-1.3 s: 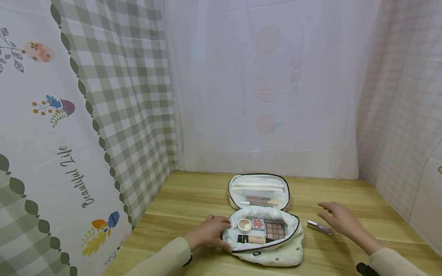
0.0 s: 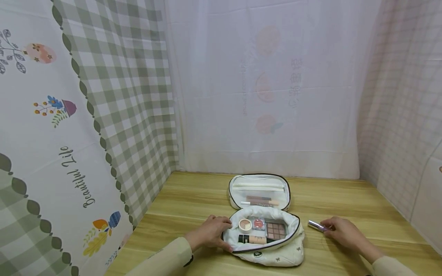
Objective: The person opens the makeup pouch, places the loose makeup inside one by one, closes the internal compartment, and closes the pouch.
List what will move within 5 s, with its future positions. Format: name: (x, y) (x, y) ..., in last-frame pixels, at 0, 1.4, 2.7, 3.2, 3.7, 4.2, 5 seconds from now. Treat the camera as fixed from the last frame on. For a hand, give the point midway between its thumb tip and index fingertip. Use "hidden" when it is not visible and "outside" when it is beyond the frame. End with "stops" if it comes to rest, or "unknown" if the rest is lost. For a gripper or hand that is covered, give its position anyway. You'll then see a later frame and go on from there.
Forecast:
silver-capped lip gloss tube: (320, 227) (316, 213) (292, 207) (276, 213) (262, 222) (255, 231) (253, 235)
right hand: (329, 231) (324, 217) (299, 211) (282, 215) (270, 226) (267, 235) (260, 237)

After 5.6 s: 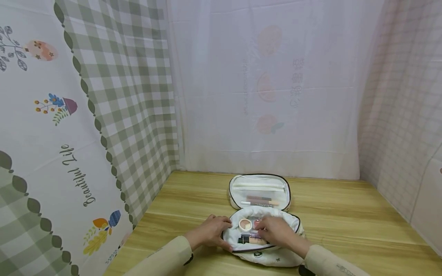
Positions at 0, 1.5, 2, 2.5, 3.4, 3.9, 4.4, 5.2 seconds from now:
left hand: (237, 240) (232, 186) (235, 187) (236, 185) (238, 179) (236, 183) (236, 185) (252, 182)
right hand: (262, 234) (297, 191) (294, 192) (293, 189) (294, 182) stops

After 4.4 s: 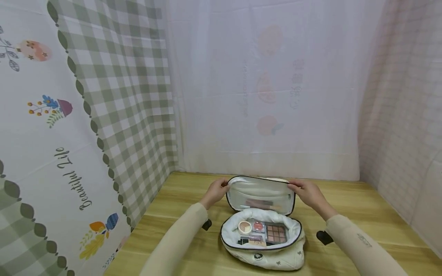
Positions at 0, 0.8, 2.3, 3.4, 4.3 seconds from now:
left hand: (235, 187) (252, 184) (292, 203) (296, 202) (286, 201)

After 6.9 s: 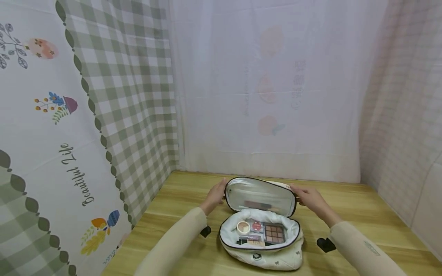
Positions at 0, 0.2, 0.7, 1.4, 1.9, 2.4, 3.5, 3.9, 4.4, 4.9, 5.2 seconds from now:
left hand: (232, 182) (232, 186) (234, 193) (240, 215) (232, 250) (230, 240) (246, 218) (249, 221) stops
right hand: (295, 191) (297, 195) (298, 200) (302, 220) (298, 261) (293, 256) (293, 246) (297, 223) (299, 209) (294, 208) (293, 206)

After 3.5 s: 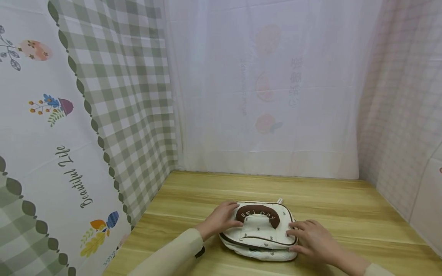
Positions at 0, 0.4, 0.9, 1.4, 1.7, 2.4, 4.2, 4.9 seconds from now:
right hand: (293, 243) (297, 220) (298, 206) (293, 205) (292, 204) (288, 206) unknown

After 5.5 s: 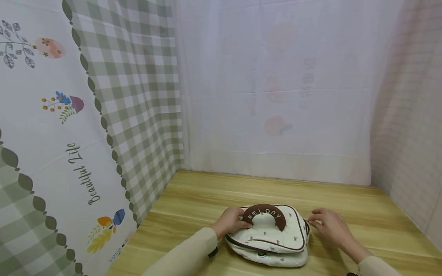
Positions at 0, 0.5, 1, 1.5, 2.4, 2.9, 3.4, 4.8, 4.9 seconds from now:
left hand: (255, 227) (255, 227) (255, 228) (255, 227) (246, 226) (257, 241) (258, 243) (266, 217) (266, 218)
right hand: (315, 225) (321, 235) (322, 247) (315, 255) (302, 224) (289, 206) (286, 204) (285, 208) (285, 208)

